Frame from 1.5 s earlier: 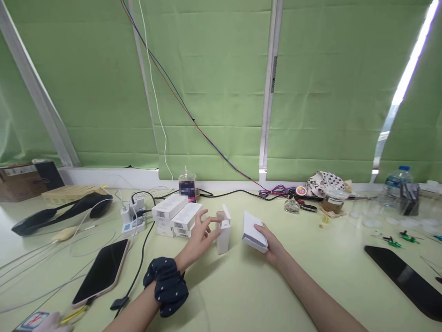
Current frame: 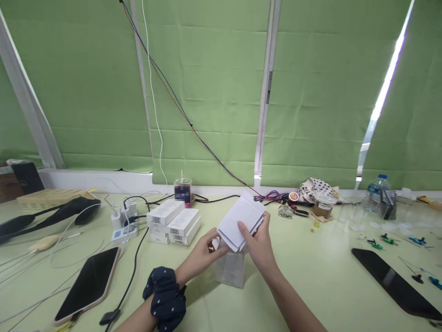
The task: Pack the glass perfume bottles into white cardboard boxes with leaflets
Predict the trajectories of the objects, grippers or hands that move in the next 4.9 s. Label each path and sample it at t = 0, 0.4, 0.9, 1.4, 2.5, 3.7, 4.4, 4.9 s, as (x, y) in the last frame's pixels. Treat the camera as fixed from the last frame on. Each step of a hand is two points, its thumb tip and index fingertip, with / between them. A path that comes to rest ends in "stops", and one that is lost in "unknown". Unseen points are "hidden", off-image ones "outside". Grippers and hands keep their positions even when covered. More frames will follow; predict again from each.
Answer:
white perfume box with green picture: (231, 267) (229, 270) (230, 270) (230, 270) (231, 259) (232, 254) stops
folded white paper insert: (241, 222) (239, 231) (235, 233) (236, 234) (233, 245) stops
left hand: (230, 246)/(232, 234) (228, 250)/(229, 241) (227, 251)/(226, 246) (222, 247)/(230, 246) (224, 254)/(225, 242) (228, 248)/(226, 239) stops
right hand: (240, 222)/(253, 213) (239, 233)/(249, 220) (236, 235)/(243, 221) (237, 234)/(245, 220) (245, 254)/(238, 251) (291, 241)/(290, 236) (295, 208)/(296, 210) (285, 200)/(285, 203)

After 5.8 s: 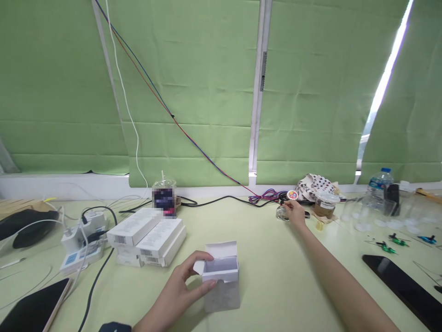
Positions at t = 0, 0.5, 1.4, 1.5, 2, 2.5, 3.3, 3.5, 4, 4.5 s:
white perfume box with green picture: (221, 283) (221, 283) (220, 287) (220, 287) (214, 271) stops
folded white paper insert: (221, 266) (221, 266) (221, 267) (221, 268) (213, 255) (213, 255) (213, 255) (213, 255) (213, 256) (214, 252)
round glass perfume bottle: (282, 212) (283, 213) (277, 235) (277, 246) (258, 293) stops
gold perfume cap: (319, 225) (319, 225) (319, 225) (319, 225) (319, 225) (319, 225) (292, 234) (262, 264) (264, 275) (264, 278)
left hand: (214, 277)/(213, 262) (214, 279)/(213, 263) (214, 282)/(213, 265) (214, 282)/(212, 265) (207, 268)/(206, 250) stops
right hand: (283, 202)/(284, 205) (280, 207)/(283, 204) (277, 232)/(279, 223) (275, 243)/(277, 233) (260, 294)/(258, 280) (279, 257)/(278, 240) (286, 236)/(285, 228) (261, 268)/(259, 257) (260, 282)/(257, 270) (260, 284)/(255, 267)

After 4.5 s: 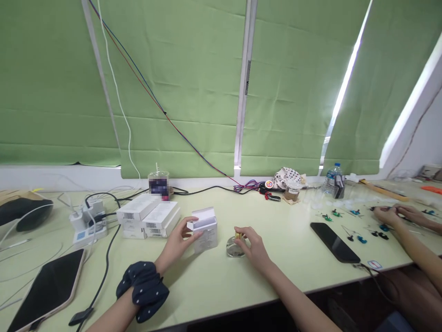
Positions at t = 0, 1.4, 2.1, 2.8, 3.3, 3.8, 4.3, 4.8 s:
white perfume box with green picture: (205, 232) (210, 254) stops
round glass perfume bottle: (235, 247) (210, 234) (209, 234) (208, 237) hidden hidden hidden hidden
gold perfume cap: (239, 236) (215, 223) (217, 228) (215, 232) hidden hidden hidden hidden
left hand: (202, 230)/(199, 221) (208, 249)/(204, 234) (208, 247)/(204, 234) (208, 248)/(206, 236) (208, 249)/(206, 234) (206, 238)/(205, 234) (208, 238)/(208, 234) (208, 238)/(205, 233)
right hand: (237, 239)/(233, 230) (209, 237)/(212, 217) (214, 228)/(214, 219) (211, 235)/(211, 230) (209, 252)/(203, 239) (220, 234)/(222, 227) (219, 235)/(223, 231) (220, 237)/(219, 231)

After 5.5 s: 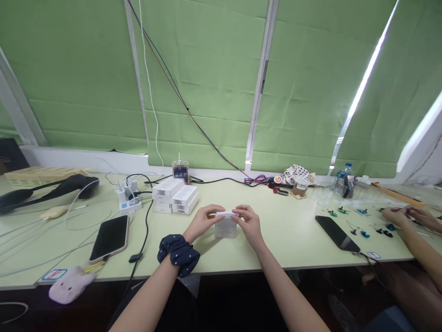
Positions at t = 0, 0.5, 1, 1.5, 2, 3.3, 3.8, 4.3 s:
white perfume box with green picture: (225, 225) (226, 225) (226, 225) (228, 224) (229, 222) (180, 197) (179, 198) (208, 196)
white perfume box with red picture: (167, 188) (167, 188) (167, 188) (167, 188) (167, 188) (167, 188) (162, 188) (189, 191)
stack of white perfume boxes: (177, 203) (177, 203) (177, 203) (177, 203) (177, 203) (177, 203) (169, 203) (198, 205)
left hand: (225, 216)/(227, 213) (224, 216)/(227, 214) (224, 216)/(227, 215) (223, 221)/(225, 219) (231, 227)/(228, 216) (150, 202)/(151, 205) unknown
right hand: (233, 215)/(232, 212) (235, 215)/(232, 212) (236, 216)/(233, 216) (231, 227)/(234, 217) (228, 230)/(231, 222) (182, 200)/(188, 187) (189, 191)/(196, 185) unknown

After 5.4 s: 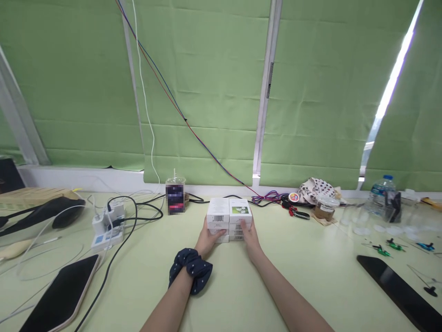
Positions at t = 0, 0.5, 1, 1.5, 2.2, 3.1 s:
white perfume box with green picture: (240, 212) (246, 210) (251, 200) (247, 198) stops
white perfume box with red picture: (218, 211) (225, 209) (233, 199) stops
stack of white perfume boxes: (229, 232) (235, 229) (242, 215) (239, 212) (238, 215) (238, 215)
left hand: (226, 230)/(216, 213) (219, 213)/(222, 209) (229, 204)/(229, 199) (227, 202)/(226, 199) (226, 232)/(217, 223) (221, 260)/(214, 245)
right hand: (243, 218)/(248, 208) (251, 215)/(252, 207) (256, 206)/(257, 199) (253, 203)/(254, 196) (256, 227)/(262, 220) (267, 260)/(268, 245)

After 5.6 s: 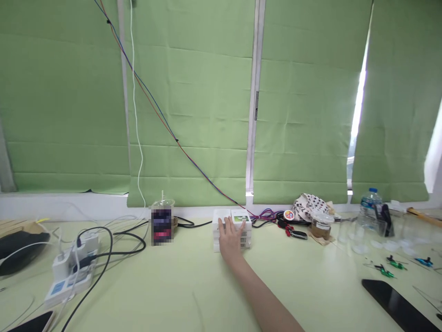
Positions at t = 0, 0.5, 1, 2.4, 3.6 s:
white perfume box with red picture: (221, 219) (221, 220) (220, 221) (219, 275) (224, 271)
right hand: (225, 232)/(218, 219) (226, 227)/(218, 222) (224, 231)/(217, 227) (229, 282)/(233, 271) (227, 307)/(225, 290)

